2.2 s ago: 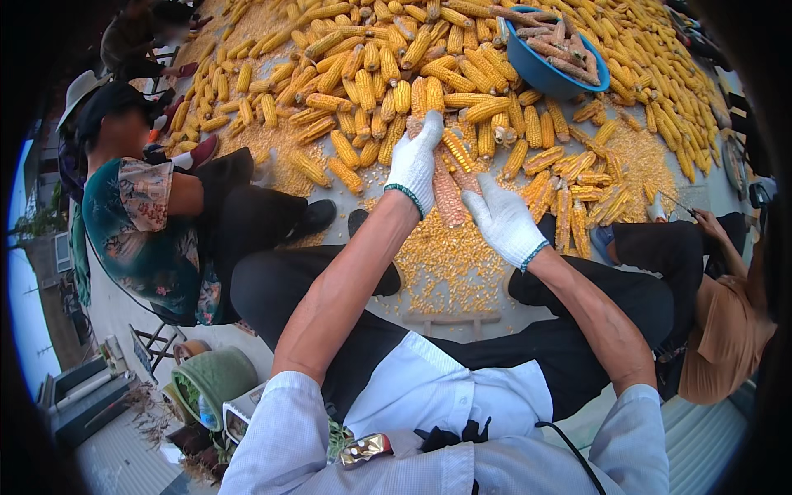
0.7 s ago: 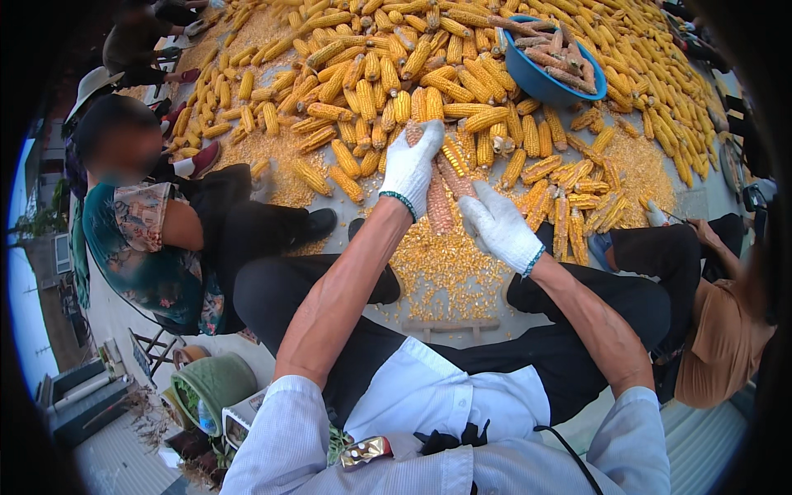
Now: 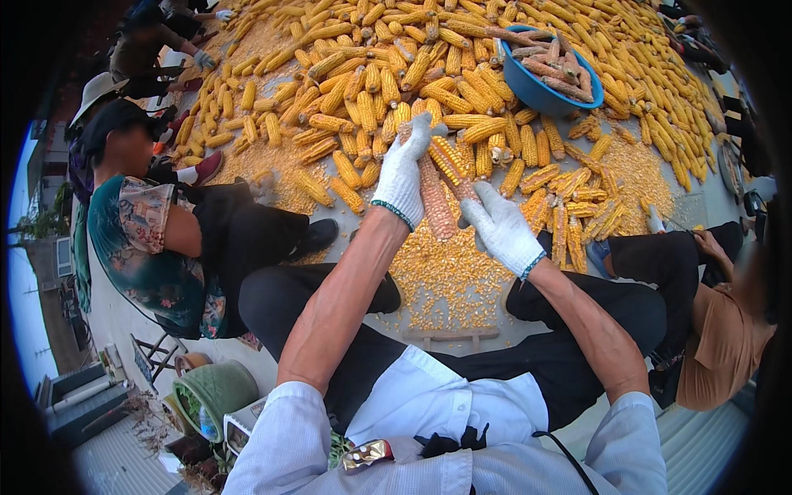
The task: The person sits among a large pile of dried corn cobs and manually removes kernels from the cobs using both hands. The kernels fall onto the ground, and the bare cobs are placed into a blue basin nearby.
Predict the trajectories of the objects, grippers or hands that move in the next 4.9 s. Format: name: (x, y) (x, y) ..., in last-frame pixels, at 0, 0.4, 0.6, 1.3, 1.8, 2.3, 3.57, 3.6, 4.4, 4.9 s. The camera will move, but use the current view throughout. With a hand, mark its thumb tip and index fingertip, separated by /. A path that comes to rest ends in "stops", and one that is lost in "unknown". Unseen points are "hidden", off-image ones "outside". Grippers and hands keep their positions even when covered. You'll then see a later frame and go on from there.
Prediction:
bare reddish corn cob: (431, 189) (416, 185) (421, 187) (412, 182) (427, 190) (423, 188) (439, 202) (441, 205) (426, 195) (425, 200)
left hand: (416, 117)/(432, 120) (398, 117)/(427, 134) (413, 112)/(444, 131) (418, 115)/(436, 132) (419, 120)/(439, 129) (419, 124)/(429, 133) (431, 137)/(432, 142) (436, 138)/(433, 141) (424, 131)/(419, 129) (422, 137)/(425, 141)
right hand: (467, 203)/(473, 194) (466, 202)/(460, 210) (471, 199)/(468, 204) (473, 198)/(480, 179) (473, 199)/(483, 183) (471, 190)/(469, 193) (467, 200)/(463, 215) (467, 200)/(465, 215) (458, 191)/(457, 208) (451, 205)/(463, 204)

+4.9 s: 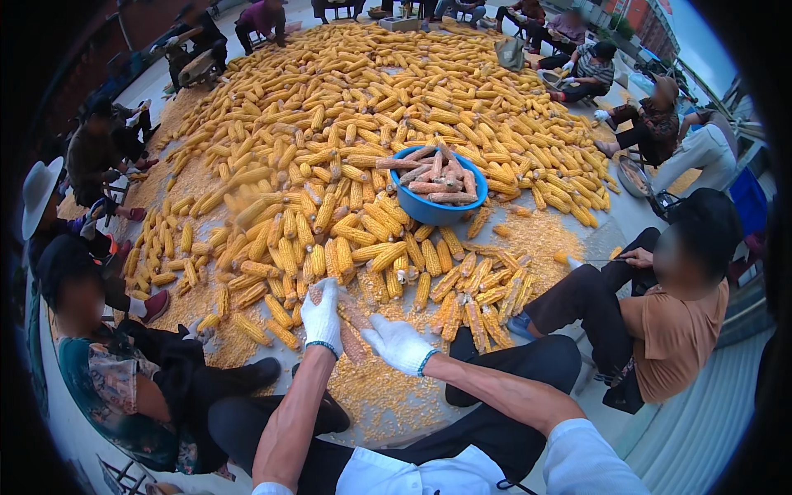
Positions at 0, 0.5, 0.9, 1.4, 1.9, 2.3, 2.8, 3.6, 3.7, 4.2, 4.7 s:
bare reddish corn cob: (343, 332) (340, 328) (338, 333) (335, 328) (336, 330) (330, 338) (346, 299) (335, 336) (332, 335) (333, 305) (336, 306)
partly shelled corn cob: (356, 316) (357, 315) (353, 316) (355, 318) (361, 319) (360, 327) (375, 307) (363, 323) (365, 319) (382, 321) (374, 320)
left hand: (330, 281)/(334, 282) (329, 277)/(332, 273) (327, 280)/(331, 280) (328, 279)/(333, 286) (343, 283)/(341, 293) (344, 289)/(343, 303) (369, 300)/(361, 289) (339, 283)/(348, 297) (343, 283)/(351, 294) (359, 318)/(358, 303) (361, 308)/(353, 300)
right hand: (363, 332)/(375, 329) (367, 322)/(369, 338) (362, 333)/(374, 328) (368, 317)/(362, 336) (371, 324)/(377, 335) (374, 341)/(390, 334) (390, 311)/(404, 321) (378, 330)/(391, 328) (379, 326)/(392, 326) (386, 330)/(382, 343) (373, 331)/(378, 334)

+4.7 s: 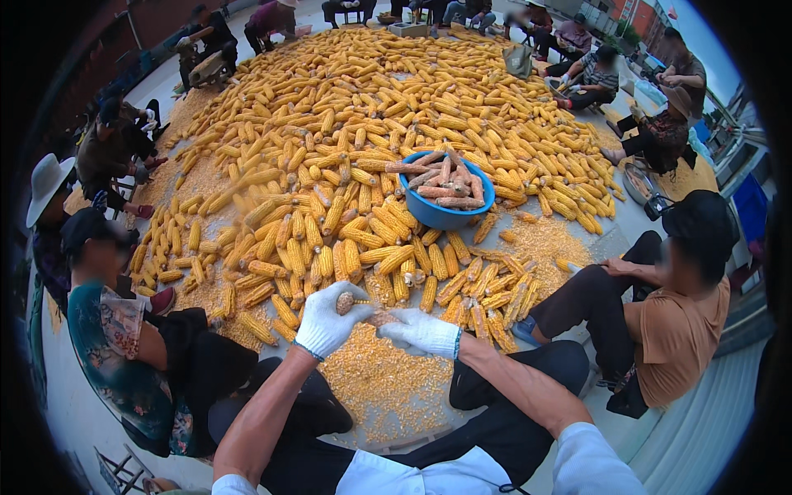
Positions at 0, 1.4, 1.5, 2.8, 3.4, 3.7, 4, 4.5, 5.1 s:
bare reddish corn cob: (344, 304) (330, 309) (332, 305) (329, 322) (315, 314) (315, 317) (317, 310) stops
partly shelled corn cob: (381, 319) (381, 303) (379, 303) (372, 314) (363, 306) (364, 305) (366, 302) (365, 298) (371, 302)
left hand: (368, 308)/(361, 299) (361, 293)/(357, 285) (362, 292)/(357, 284) (357, 291)/(355, 293) (339, 283)/(340, 281) (342, 286)/(344, 283) (340, 279)/(343, 279) (338, 268)/(341, 268) (348, 278)/(344, 281)
right hand: (379, 330)/(385, 334) (386, 320)/(385, 311) (388, 319)/(388, 299) (371, 332)/(382, 307) (379, 321)/(381, 306) (383, 321)/(383, 306) (382, 323)/(382, 297) (387, 324)/(388, 301) (396, 326)/(399, 304)

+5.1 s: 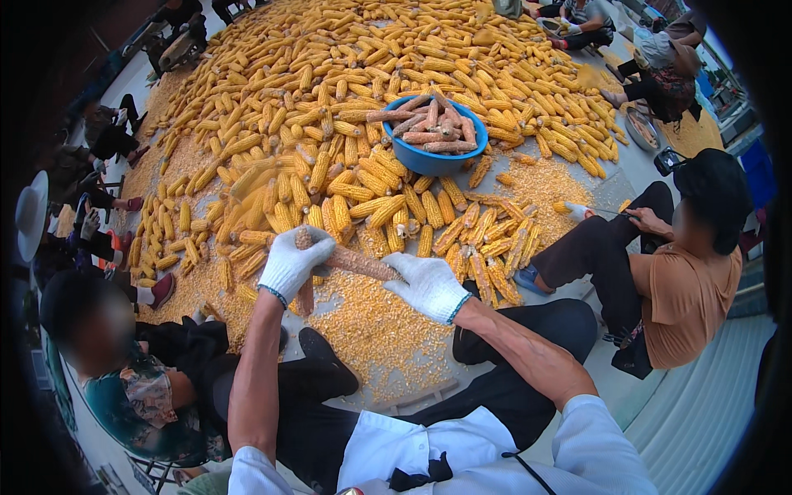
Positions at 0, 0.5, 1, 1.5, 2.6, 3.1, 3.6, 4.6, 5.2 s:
bare reddish corn cob: (304, 275) (300, 264) (308, 269) (346, 279) (345, 290) (344, 295) (346, 293) (361, 303) (332, 282)
partly shelled corn cob: (359, 262) (402, 214) (442, 197) (388, 249) (482, 140) hidden hidden hidden hidden
corn cob with yellow kernel rows: hidden hidden hidden hidden hidden hidden hidden (393, 238) (383, 266)
left hand: (331, 241)/(329, 243) (298, 216)/(302, 220) (308, 220)/(313, 224) (361, 233)/(363, 235) (365, 255)/(364, 258) (361, 263)/(362, 265) (363, 261)/(363, 264) (355, 255)/(362, 253) (341, 247)/(341, 229)
right hand: (388, 286)/(389, 262) (415, 242)/(407, 250) (461, 207)/(437, 214) (415, 253)/(392, 274) (484, 137)/(481, 142) (484, 244)/(489, 240) (474, 262)/(482, 253) (430, 218)/(433, 221) (401, 271)/(395, 270)

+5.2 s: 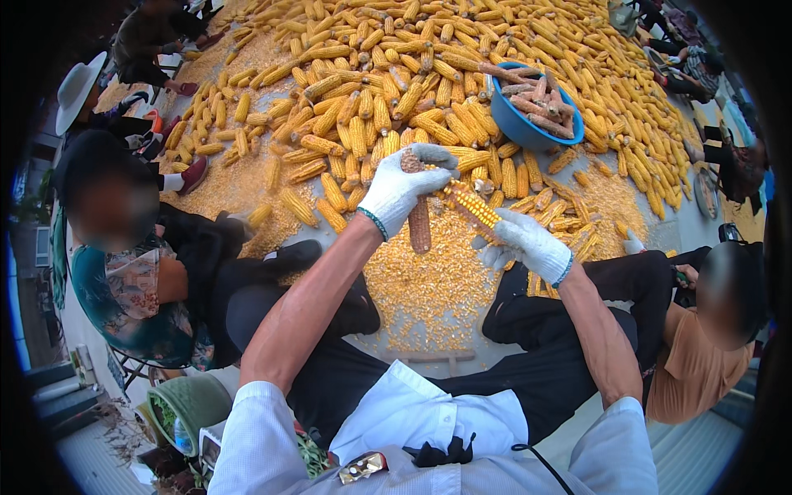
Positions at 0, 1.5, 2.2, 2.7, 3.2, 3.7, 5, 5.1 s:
corn cob with yellow kernel rows: (474, 210) (449, 208) (445, 213) (443, 227) (451, 210) (443, 232) (437, 213) (438, 215)
left hand: (443, 174)/(444, 157) (407, 134)/(417, 159) (408, 137)/(419, 159) (413, 138)/(414, 163) (410, 131)/(434, 150) (417, 160)/(425, 177) (403, 153)/(415, 172) (401, 154)/(413, 172)
right hand: (496, 222)/(480, 220) (475, 221)/(457, 235) (456, 230)/(460, 222) (466, 220)/(444, 241) (480, 209)/(450, 234) (463, 222)/(447, 239) (443, 233)/(455, 220) (442, 232)/(452, 222)

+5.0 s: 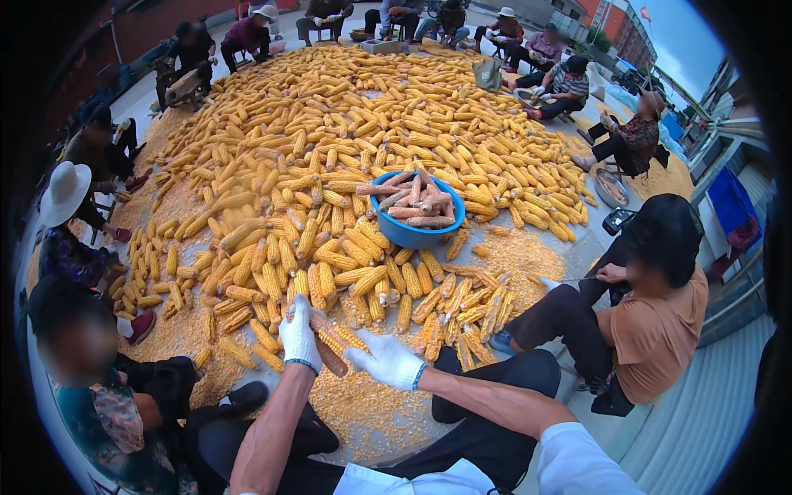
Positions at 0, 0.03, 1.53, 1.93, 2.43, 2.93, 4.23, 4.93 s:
bare reddish corn cob: (321, 346) (322, 348) (327, 355) (329, 356) (330, 354) (333, 357) (324, 343) (335, 357)
corn cob with yellow kernel rows: (339, 338) (341, 339) (348, 339) (349, 342) (349, 340) (358, 355) (355, 347) (352, 346)
left hand: (300, 295)/(315, 308) (299, 296)/(314, 308) (324, 303)/(329, 315) (324, 306)/(329, 317) (324, 304)/(329, 314) (326, 307)/(331, 317) (313, 290)/(326, 299) (317, 298)/(332, 316)
right hand: (347, 353)/(358, 338) (346, 352)/(356, 341) (347, 344)/(358, 335) (352, 338)/(357, 344) (348, 336)/(359, 349) (355, 330)/(360, 342) (365, 339)/(355, 352) (357, 344)/(360, 338)

